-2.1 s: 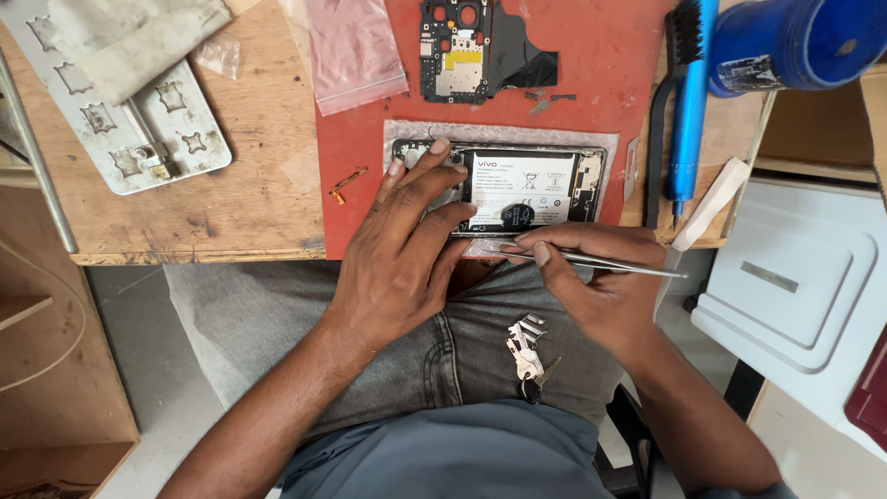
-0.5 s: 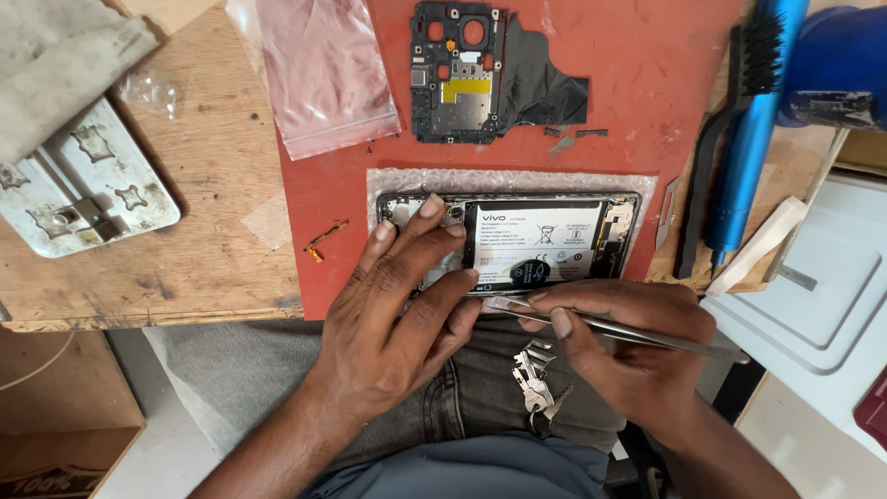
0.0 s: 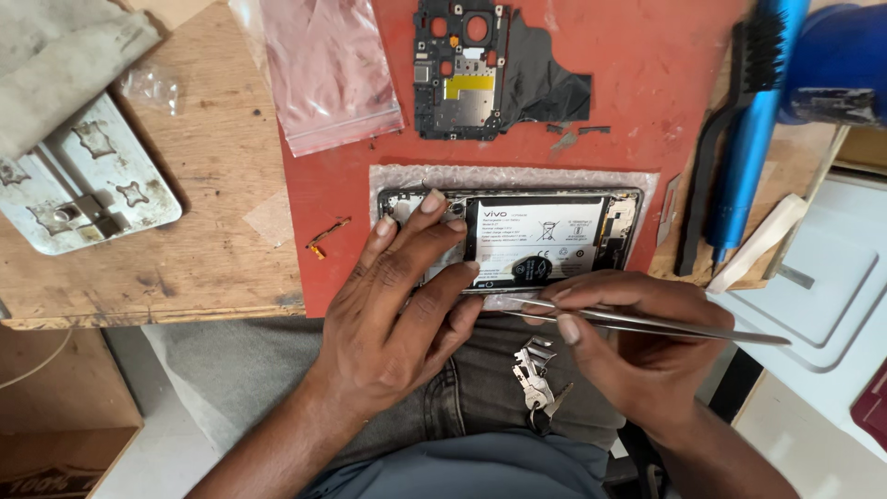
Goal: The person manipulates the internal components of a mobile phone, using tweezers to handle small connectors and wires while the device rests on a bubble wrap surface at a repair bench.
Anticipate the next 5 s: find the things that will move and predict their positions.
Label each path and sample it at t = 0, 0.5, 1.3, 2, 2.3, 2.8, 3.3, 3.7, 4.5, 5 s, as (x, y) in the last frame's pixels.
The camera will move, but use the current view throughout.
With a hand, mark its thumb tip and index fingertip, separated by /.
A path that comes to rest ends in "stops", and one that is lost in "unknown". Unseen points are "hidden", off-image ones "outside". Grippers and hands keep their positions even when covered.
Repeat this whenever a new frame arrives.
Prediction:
metal tweezers: (644, 323) (635, 339) (636, 371) (630, 342) (646, 331) (740, 261) (725, 152) (720, 218) stops
small orange and black flex cable: (327, 234) (327, 234) (327, 234) (327, 234) (327, 234) (332, 226) (333, 216) (445, 313) (522, 362) (516, 365)
left hand: (472, 296)/(467, 268) (473, 298)/(466, 268) (470, 297)/(464, 264) (469, 297)/(460, 272) (472, 301)/(460, 272) (308, 259)/(299, 244) (328, 227)/(314, 218) (430, 324)/(425, 320) (501, 380)/(509, 360) (502, 395)/(506, 364)
right hand: (568, 312)/(569, 294) (539, 308)/(559, 290) (545, 327)/(561, 314) (544, 310)/(557, 297) (566, 311)/(570, 298) (766, 236)/(772, 215) (680, 206)/(741, 130) (595, 304)/(613, 283) (527, 356)/(536, 345) (536, 361)/(537, 345)

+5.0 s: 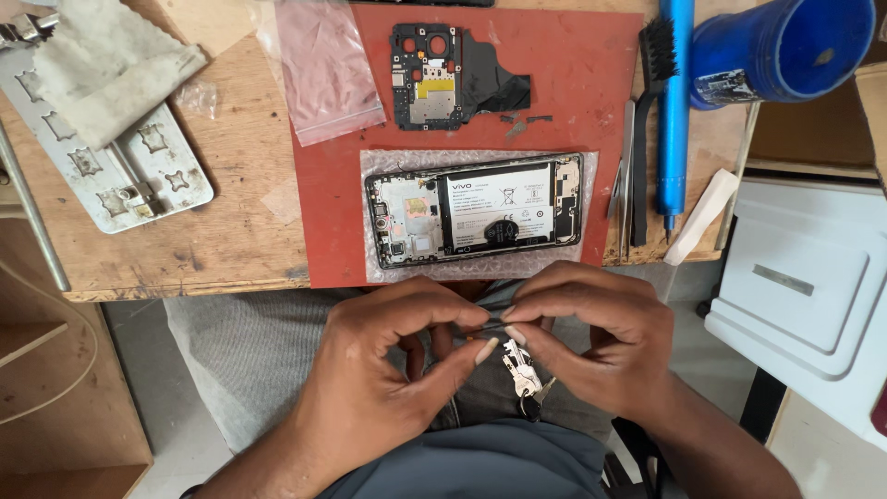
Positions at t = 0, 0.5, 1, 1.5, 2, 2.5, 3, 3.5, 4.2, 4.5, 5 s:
small orange and black flex cable: (493, 327) (498, 328) (498, 334) (500, 335) (501, 331) (501, 327) (505, 324) (487, 319) (494, 311) (502, 307) (493, 304)
left hand: (480, 350)/(482, 321) (480, 348)/(490, 329) (484, 354)/(487, 344) (485, 354)/(488, 340) (484, 351)/(481, 339) (487, 351)/(487, 333) (484, 353)/(485, 336) (470, 325)/(475, 327) (465, 331)/(473, 290) (487, 319)/(488, 303) (482, 309)/(480, 311)
right hand: (513, 328)/(512, 311) (516, 335)/(510, 317) (515, 337)/(507, 322) (516, 336)/(510, 323) (514, 338)/(509, 309) (516, 335)/(506, 316) (529, 320)/(519, 304) (514, 326)/(519, 303) (512, 313)/(515, 295) (517, 319)/(514, 300) (520, 316)/(513, 301)

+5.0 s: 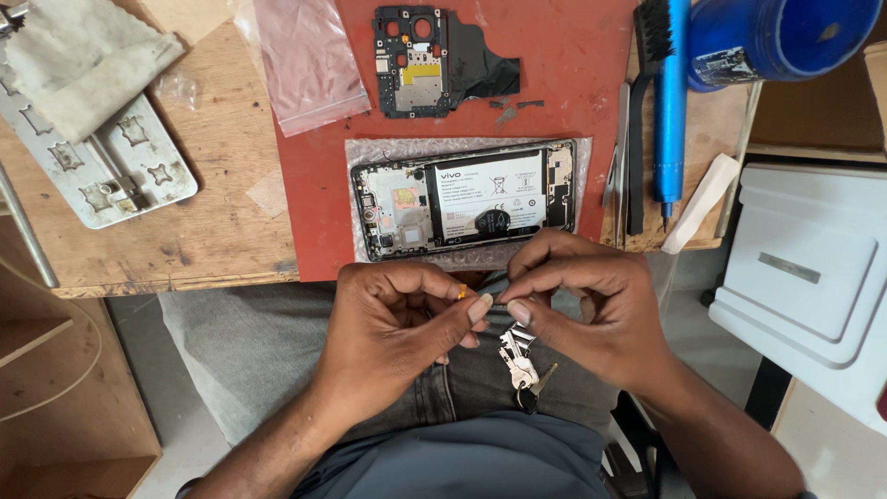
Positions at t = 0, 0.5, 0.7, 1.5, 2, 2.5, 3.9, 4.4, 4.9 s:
small orange and black flex cable: (486, 299) (492, 302) (494, 304) (496, 305) (497, 304) (492, 299) (473, 257) stops
left hand: (475, 305)/(474, 307) (482, 310)/(480, 310) (484, 312)/(482, 309) (482, 314)/(485, 307) (483, 314)/(486, 307) (478, 313)/(482, 307) (442, 277)/(437, 261) (439, 270)/(434, 255) (440, 268)/(433, 263)
right hand: (514, 311)/(507, 297) (515, 315)/(506, 299) (514, 317)/(507, 301) (515, 319)/(511, 299) (514, 319)/(511, 297) (513, 310)/(510, 290) (507, 266)/(511, 247) (500, 270)/(506, 248) (499, 273)/(503, 253)

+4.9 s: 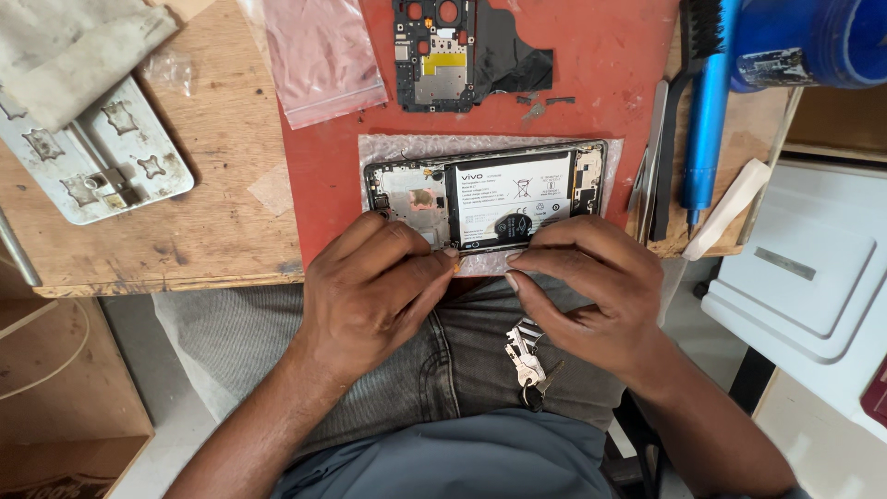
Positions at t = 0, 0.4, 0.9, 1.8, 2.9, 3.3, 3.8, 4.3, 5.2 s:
small orange and black flex cable: (481, 254) (478, 251) (473, 248) (468, 243) (464, 230) (469, 233) (471, 236) (469, 234) (476, 239)
opened Vivo phone: (485, 200) (484, 198) (482, 194) (478, 189) (478, 177) (479, 174) (479, 177) (479, 175) (476, 186)
left hand: (451, 268)/(445, 264) (450, 271)/(444, 265) (454, 261)/(441, 267) (448, 261)/(429, 260) (444, 246)/(419, 251) (446, 247)/(420, 247) (449, 247)/(421, 249) (447, 244)/(419, 248) (448, 254)/(432, 252)
right hand: (512, 274)/(519, 254) (507, 264)/(516, 249) (499, 248)/(501, 235) (495, 237)/(500, 228) (493, 230)/(507, 220) (487, 234)/(516, 230) (484, 234)/(519, 246) (487, 234)/(516, 245) (506, 219)/(509, 201)

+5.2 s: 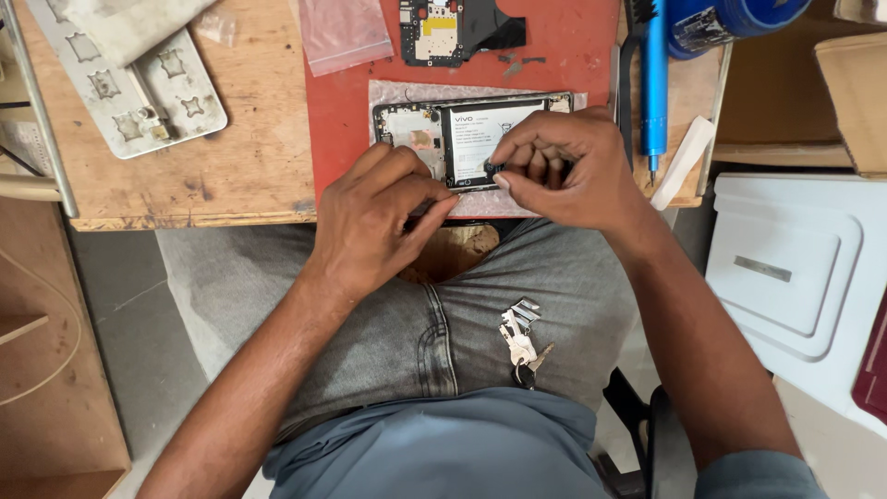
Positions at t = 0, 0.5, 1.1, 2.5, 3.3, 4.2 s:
small orange and black flex cable: (475, 190) (476, 186) (470, 197) (462, 217) stops
opened Vivo phone: (474, 146) (472, 137) (469, 128) stops
left hand: (452, 202)/(439, 199) (443, 192)/(429, 187) (428, 210)/(417, 203) (439, 230)/(435, 227) (459, 235)/(451, 220) (459, 232)/(460, 227)
right hand: (500, 175)/(501, 158) (508, 173)/(507, 155) (514, 187)/(515, 170) (485, 222)/(473, 202) (490, 220)/(480, 210) (496, 228)/(485, 215)

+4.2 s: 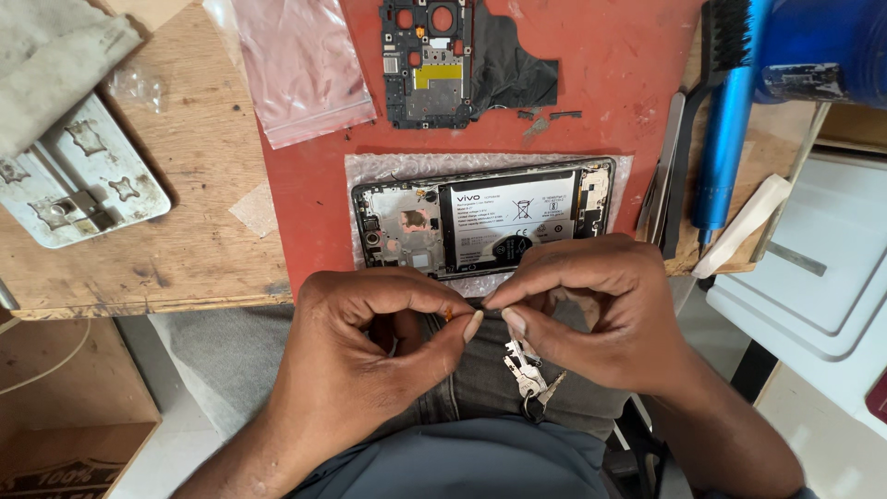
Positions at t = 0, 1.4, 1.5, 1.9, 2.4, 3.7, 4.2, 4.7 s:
small orange and black flex cable: (474, 308) (482, 321) (482, 321) (476, 310) (476, 310) (493, 309) stops
left hand: (465, 324)/(466, 319) (467, 335)/(466, 331) (466, 334)/(466, 330) (467, 325)/(455, 303) (472, 325)/(458, 304) (476, 330)/(483, 311) stops

